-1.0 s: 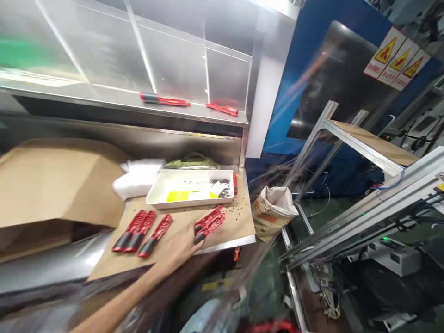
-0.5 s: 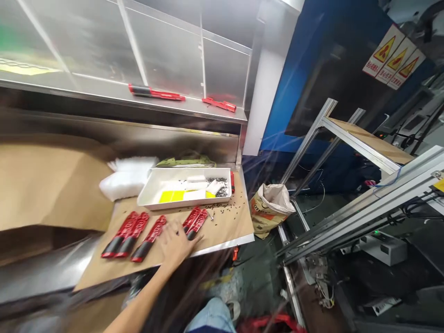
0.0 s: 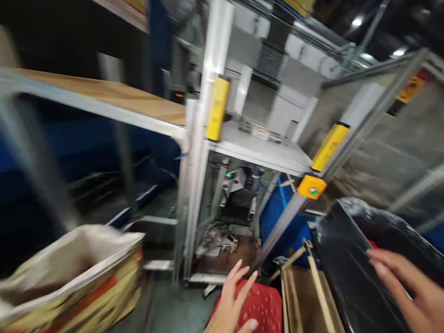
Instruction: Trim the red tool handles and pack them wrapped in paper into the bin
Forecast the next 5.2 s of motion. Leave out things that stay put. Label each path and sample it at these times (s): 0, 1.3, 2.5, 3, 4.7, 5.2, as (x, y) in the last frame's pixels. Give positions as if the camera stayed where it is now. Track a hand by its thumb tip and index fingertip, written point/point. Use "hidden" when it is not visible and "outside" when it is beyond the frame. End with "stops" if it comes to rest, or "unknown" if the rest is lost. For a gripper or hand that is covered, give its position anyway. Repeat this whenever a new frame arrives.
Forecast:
red tool handle with black grip: hidden hidden (341, 244) (313, 225) outside outside
left hand: (254, 319)/(255, 277) (361, 275)/(368, 276) (342, 243)/(345, 228) (311, 231)/(310, 214) unknown
right hand: (374, 274)/(365, 258) (374, 252)/(376, 254) (387, 208)/(381, 230) (348, 193)/(336, 211) unknown

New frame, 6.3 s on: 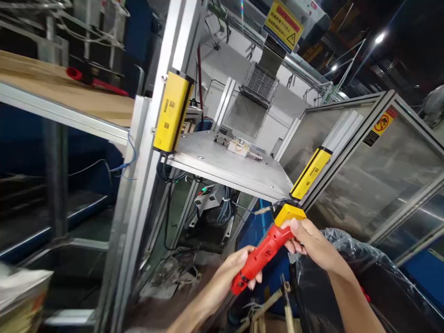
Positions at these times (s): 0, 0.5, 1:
red tool handle with black grip: (262, 256) (263, 262) (277, 270)
left hand: (250, 250)/(261, 256) (252, 256)/(264, 268) (269, 261)/(270, 282)
right hand: (290, 219)/(286, 248) (289, 219)/(285, 246) (312, 225)/(293, 240)

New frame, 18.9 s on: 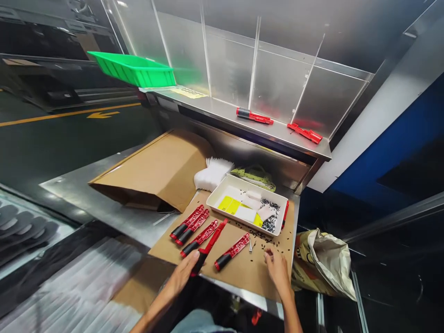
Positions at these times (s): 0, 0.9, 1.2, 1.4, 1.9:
red tool handle with black grip: (207, 248) (229, 226) (233, 217) (235, 216) (230, 216)
small metal clippers: (251, 246) (263, 243) (263, 239) (251, 234) (234, 239)
left hand: (198, 250)/(206, 251) (225, 220)/(226, 238) (230, 215)/(230, 226) (230, 211)/(238, 215) (229, 213)/(237, 209)
right hand: (265, 256)/(260, 255) (266, 243)/(266, 239) (266, 238)/(264, 240) (254, 243)/(265, 232) (237, 252)/(249, 239)

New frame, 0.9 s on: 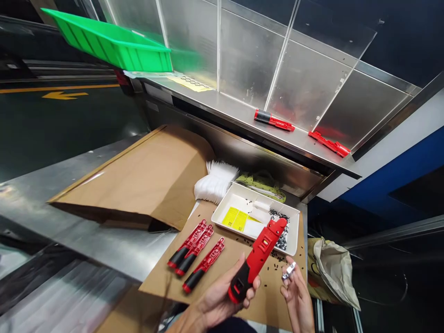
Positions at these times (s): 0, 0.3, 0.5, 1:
red tool handle with black grip: (257, 259) (265, 250) (269, 250) (269, 255)
small metal clippers: (289, 271) (301, 276) (303, 284) (290, 299)
left hand: (251, 250)/(257, 277) (259, 246)/(266, 265) (263, 244)/(271, 248) (268, 251)/(275, 243)
right hand: (292, 271)/(287, 261) (303, 274)/(297, 272) (302, 291)/(314, 276) (287, 310)/(307, 296)

